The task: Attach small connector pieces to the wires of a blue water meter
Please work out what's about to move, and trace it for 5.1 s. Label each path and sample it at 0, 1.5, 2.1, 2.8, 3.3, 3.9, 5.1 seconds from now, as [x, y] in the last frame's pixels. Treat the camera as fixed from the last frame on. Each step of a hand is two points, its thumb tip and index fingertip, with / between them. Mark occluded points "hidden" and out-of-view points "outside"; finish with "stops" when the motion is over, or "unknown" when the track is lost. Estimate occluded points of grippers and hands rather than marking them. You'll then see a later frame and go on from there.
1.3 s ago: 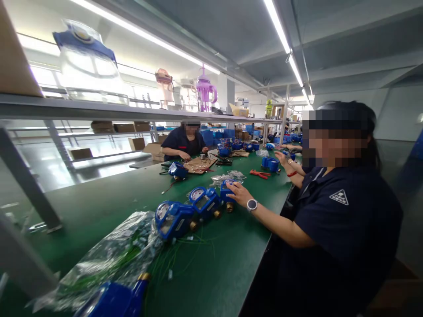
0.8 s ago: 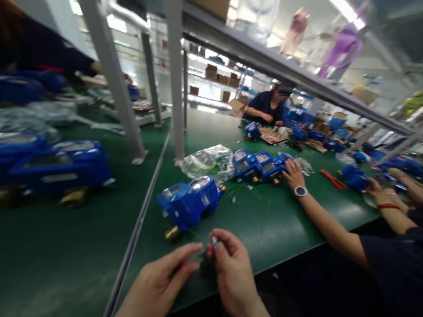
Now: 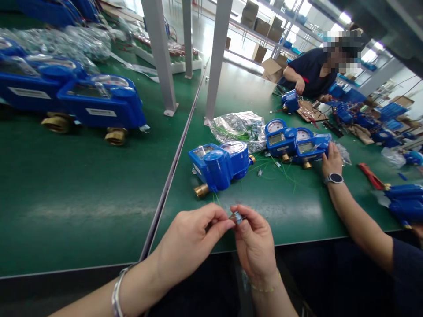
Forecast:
small clear-blue connector: [237, 217] [235, 221] [233, 221] [233, 218] [230, 222] [234, 221] [229, 221]
left hand: [230, 221]/[226, 229] [230, 224]/[226, 230] [234, 225]/[227, 223] [230, 220]/[231, 221] [226, 219]/[226, 226] [224, 219]/[226, 202] [223, 217]/[220, 201]
right hand: [240, 224]/[241, 211] [234, 232]/[244, 208] [231, 233]/[242, 203] [234, 230]/[242, 203] [228, 233]/[237, 207] [231, 232]/[238, 217] [227, 232]/[234, 215]

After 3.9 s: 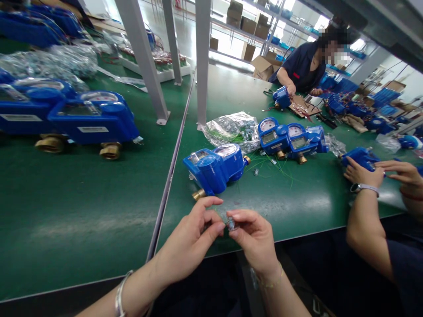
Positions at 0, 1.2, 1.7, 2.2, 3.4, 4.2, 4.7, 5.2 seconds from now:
small clear-blue connector: [231, 224] [226, 224] [224, 220] [222, 216] [220, 225] [208, 219] [203, 225] [203, 221]
right hand: [229, 234]/[235, 220] [225, 234]/[231, 217] [222, 221]/[225, 207] [227, 230]/[221, 224] [222, 233]/[216, 236] [210, 229]/[205, 227] [213, 228]/[209, 235] [208, 219]/[204, 232]

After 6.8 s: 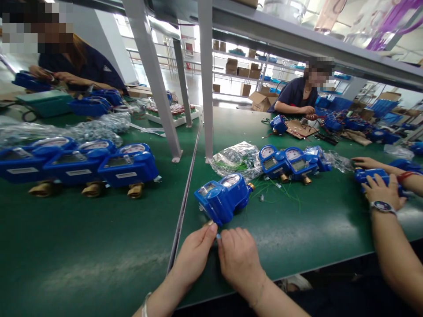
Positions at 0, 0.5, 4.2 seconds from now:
blue water meter: [272, 162] [272, 162] [269, 149]
right hand: [221, 241]/[219, 246] [223, 237]/[221, 233] [264, 170]/[280, 150]

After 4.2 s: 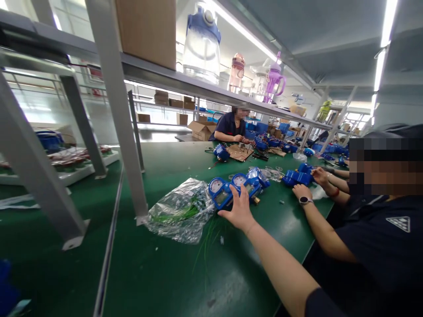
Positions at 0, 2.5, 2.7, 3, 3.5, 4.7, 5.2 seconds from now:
blue water meter: [222, 194] hidden [228, 243] [236, 240] [237, 244] [226, 249] [227, 248]
thin green wire: hidden [262, 208] [269, 202] [284, 204] [262, 265] [237, 274] [236, 273]
right hand: [223, 214]/[232, 188] [245, 177]/[239, 181] [264, 170]/[258, 172] [282, 188]/[277, 187] [269, 261]/[263, 260] [250, 265]/[248, 269] [250, 265]/[249, 272]

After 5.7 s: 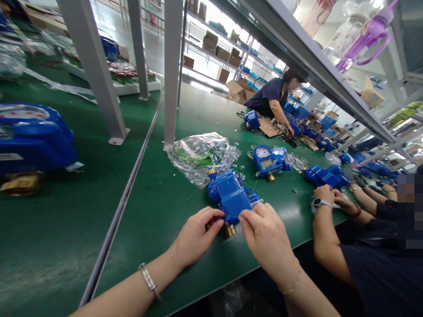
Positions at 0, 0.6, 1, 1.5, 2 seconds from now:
small clear-blue connector: hidden hidden [256, 252] [246, 245] [242, 245]
left hand: [222, 221]/[226, 217] [198, 232]/[211, 224] [210, 264]/[220, 267] [230, 255]/[232, 261] [226, 243]/[229, 238]
right hand: [244, 218]/[241, 222] [256, 238]/[250, 220] [255, 257]/[258, 243] [245, 253]/[254, 230] [241, 255]/[258, 233]

